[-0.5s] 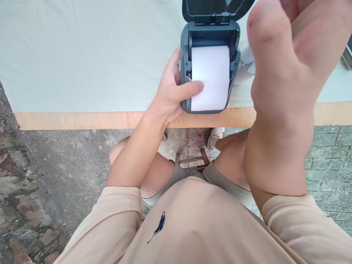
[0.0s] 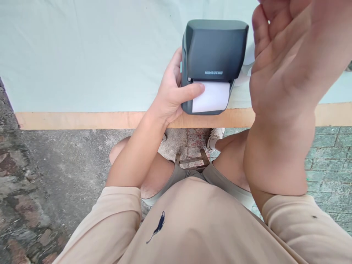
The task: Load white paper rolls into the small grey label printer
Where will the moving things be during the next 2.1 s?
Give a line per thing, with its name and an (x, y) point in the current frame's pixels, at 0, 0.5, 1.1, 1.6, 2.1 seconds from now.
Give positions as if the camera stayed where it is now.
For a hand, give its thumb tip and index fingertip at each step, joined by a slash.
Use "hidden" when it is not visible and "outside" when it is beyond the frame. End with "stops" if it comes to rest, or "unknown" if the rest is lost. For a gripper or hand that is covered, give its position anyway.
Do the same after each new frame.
small grey label printer: (212, 66) (203, 65) (206, 64) (207, 65) (209, 66)
white paper roll with narrow core: (211, 97) (198, 101) (205, 96) (203, 96) (213, 62)
left hand: (206, 82)/(206, 56) (189, 58)/(206, 53) (174, 62)/(194, 59) (181, 64)/(191, 68) (184, 58)/(204, 54)

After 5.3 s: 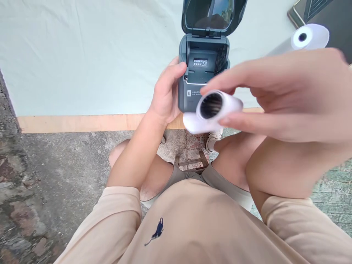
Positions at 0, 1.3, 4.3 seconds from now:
white paper roll with wide black core: (216, 110) (205, 78) (282, 34)
left hand: (185, 64)/(199, 56) (193, 77)/(200, 51) (189, 59)/(205, 53)

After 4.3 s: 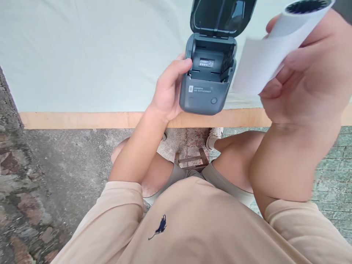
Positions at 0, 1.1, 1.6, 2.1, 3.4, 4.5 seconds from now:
white paper roll with narrow core: (302, 47) (302, 47) (302, 47) (330, 29) (214, 63) (209, 56)
white paper roll with wide black core: (286, 38) (242, 69) (244, 71) stops
left hand: (190, 60)/(207, 53) (175, 59)/(189, 57) (173, 59)/(189, 58) (185, 60)/(200, 51) (191, 67)/(206, 48) (174, 52)/(187, 83)
right hand: (275, 63)/(253, 40) (231, 80)/(236, 60) unknown

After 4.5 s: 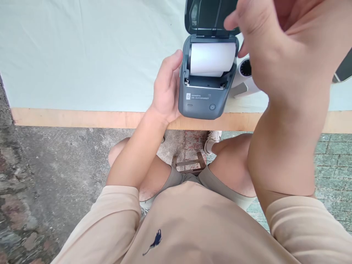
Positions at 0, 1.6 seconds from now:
white paper roll with narrow core: (212, 58) (206, 97)
left hand: (177, 52)/(189, 84) (201, 83)/(206, 56)

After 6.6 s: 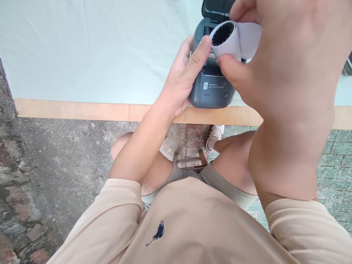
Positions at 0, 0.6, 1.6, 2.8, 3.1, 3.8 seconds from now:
small grey label printer: (212, 67) (213, 66) (213, 59) (220, 58) (221, 65) (212, 54)
white paper roll with wide black core: hidden (222, 47) (215, 53) (219, 70) (217, 91) (209, 75)
left hand: (207, 39)/(224, 40) (205, 55)/(210, 44) (194, 45)/(195, 51) (212, 69)/(218, 42) (214, 64)/(222, 35) (186, 43)/(198, 40)

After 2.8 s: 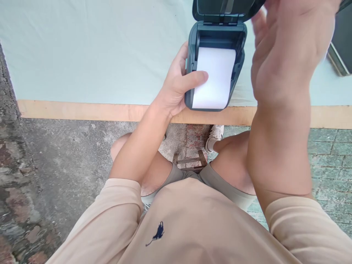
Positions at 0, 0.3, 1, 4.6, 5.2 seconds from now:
small grey label printer: (216, 60) (216, 67) (209, 56) (211, 62) (211, 66)
white paper roll with narrow core: (321, 29) (321, 29) (321, 29) hidden (220, 48)
white paper roll with wide black core: (215, 72) (213, 92) (206, 77) hidden hidden
left hand: (208, 70)/(213, 45) (210, 66)/(216, 38) (183, 46)/(195, 43) (204, 43)/(222, 40) (206, 53)/(211, 41)

